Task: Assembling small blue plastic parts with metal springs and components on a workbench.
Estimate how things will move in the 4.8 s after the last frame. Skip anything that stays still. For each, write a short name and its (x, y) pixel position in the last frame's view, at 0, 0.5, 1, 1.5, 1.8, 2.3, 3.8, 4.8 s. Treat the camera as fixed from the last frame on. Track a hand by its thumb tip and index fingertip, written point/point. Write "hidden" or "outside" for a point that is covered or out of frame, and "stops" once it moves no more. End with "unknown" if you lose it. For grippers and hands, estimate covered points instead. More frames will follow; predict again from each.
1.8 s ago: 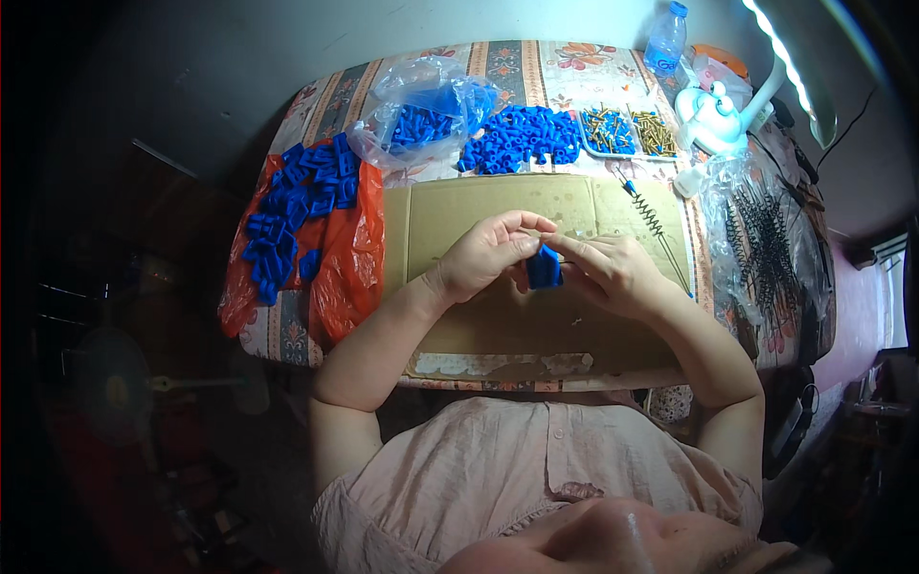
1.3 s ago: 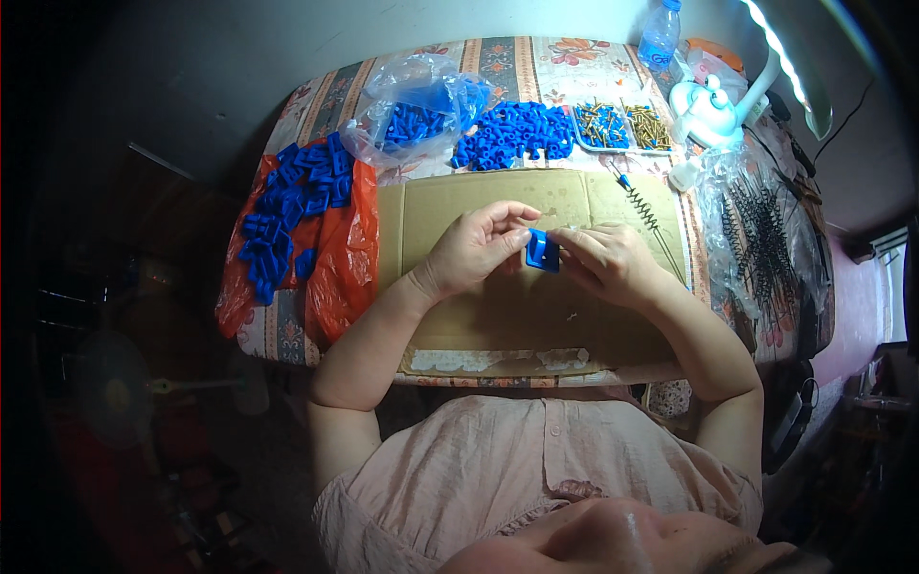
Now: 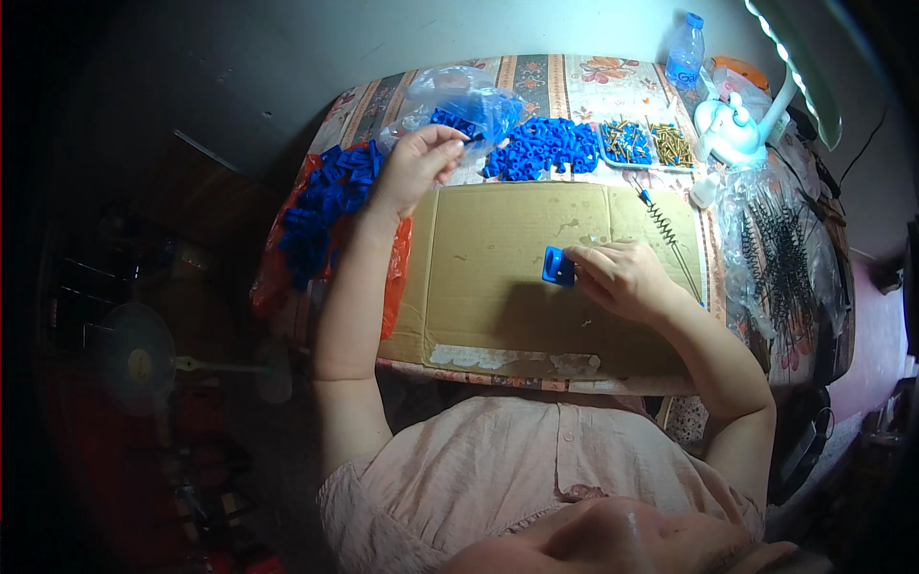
blue square plastic housing: (557, 265) (558, 276) (544, 284) (548, 275) (560, 276) (555, 278) stops
small blue plastic lever: (471, 141) (525, 214) (511, 213) (518, 225) (547, 246) (553, 260) stops
left hand: (459, 147)/(466, 144) (521, 214)/(514, 211) (511, 215)/(515, 208) (517, 219)/(522, 201) (543, 249)/(548, 236) (549, 266)/(555, 254) stops
right hand: (580, 276)/(571, 256) (580, 287)/(580, 271) (567, 291)/(569, 279) (568, 289)/(568, 280) (581, 285)/(585, 278) (579, 286)/(587, 278) (577, 281)/(580, 276) (572, 284)/(575, 280)

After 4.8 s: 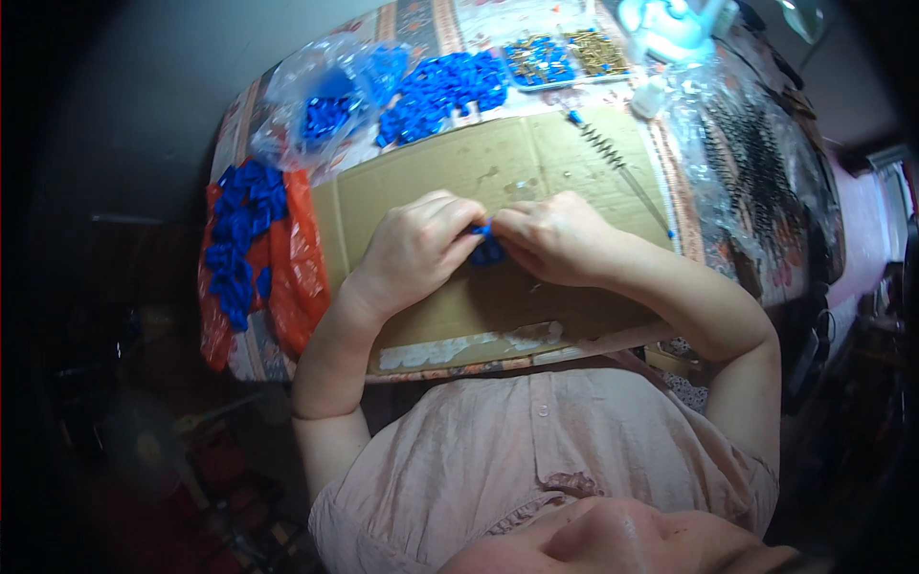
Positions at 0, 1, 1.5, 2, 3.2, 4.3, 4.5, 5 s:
blue square plastic housing: (487, 247) (472, 248) hidden hidden (480, 222) (491, 247) stops
small blue plastic lever: (478, 230) (458, 230) (462, 213) (463, 211) (466, 208) (480, 236) (483, 244) (479, 235)
left hand: (476, 235)/(475, 224) (457, 236)/(456, 223) (448, 226)/(452, 215) (447, 223)/(452, 212) (467, 218)/(465, 201) (475, 241)/(480, 229) stops
right hand: (510, 243)/(514, 236) (491, 250)/(486, 228) (476, 250)/(472, 232) (474, 246)/(469, 230) (503, 228)/(499, 205) (512, 237)/(506, 224) (512, 238)/(508, 227) (509, 241)/(515, 233)

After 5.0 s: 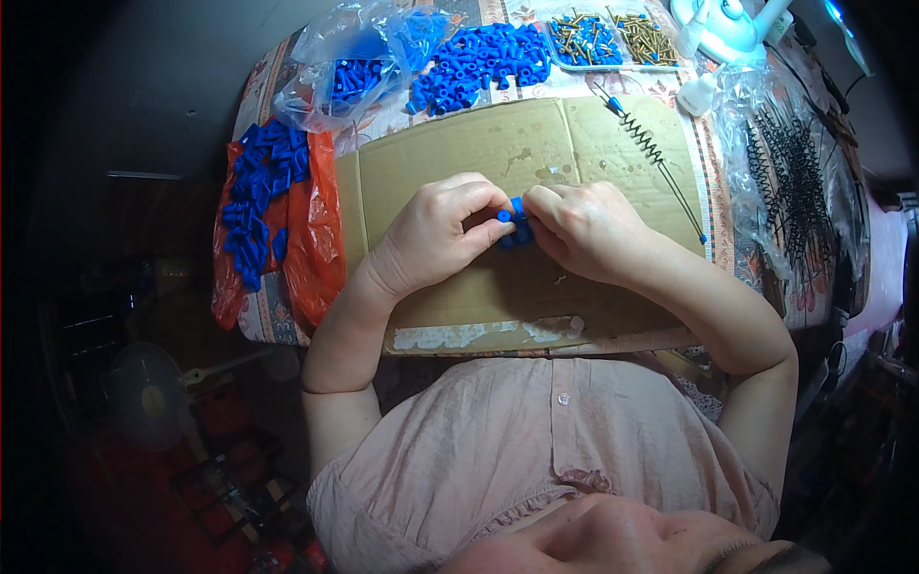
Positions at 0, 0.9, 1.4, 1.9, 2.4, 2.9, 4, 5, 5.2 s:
blue square plastic housing: (517, 227) (509, 203) (514, 194) (518, 193) (523, 206) (504, 243) (519, 229) stops
small blue plastic lever: (507, 215) (522, 184) (531, 170) (522, 173) (519, 195) hidden (507, 228) stops
left hand: (503, 225)/(503, 213) (505, 222)/(516, 178) (515, 223)/(522, 167) (512, 210)/(528, 155) (509, 213)/(531, 153) (500, 238)/(519, 205) (504, 247)/(522, 202) (498, 235)/(516, 200) (498, 236)/(515, 200)
right hand: (538, 225)/(546, 217) (539, 205)/(545, 196) (549, 200)/(547, 189) (550, 197)/(555, 189) (530, 226)/(542, 179) (511, 256)/(522, 227) (832, 290)/(857, 271) (834, 293)/(864, 281) (833, 295)/(864, 282)

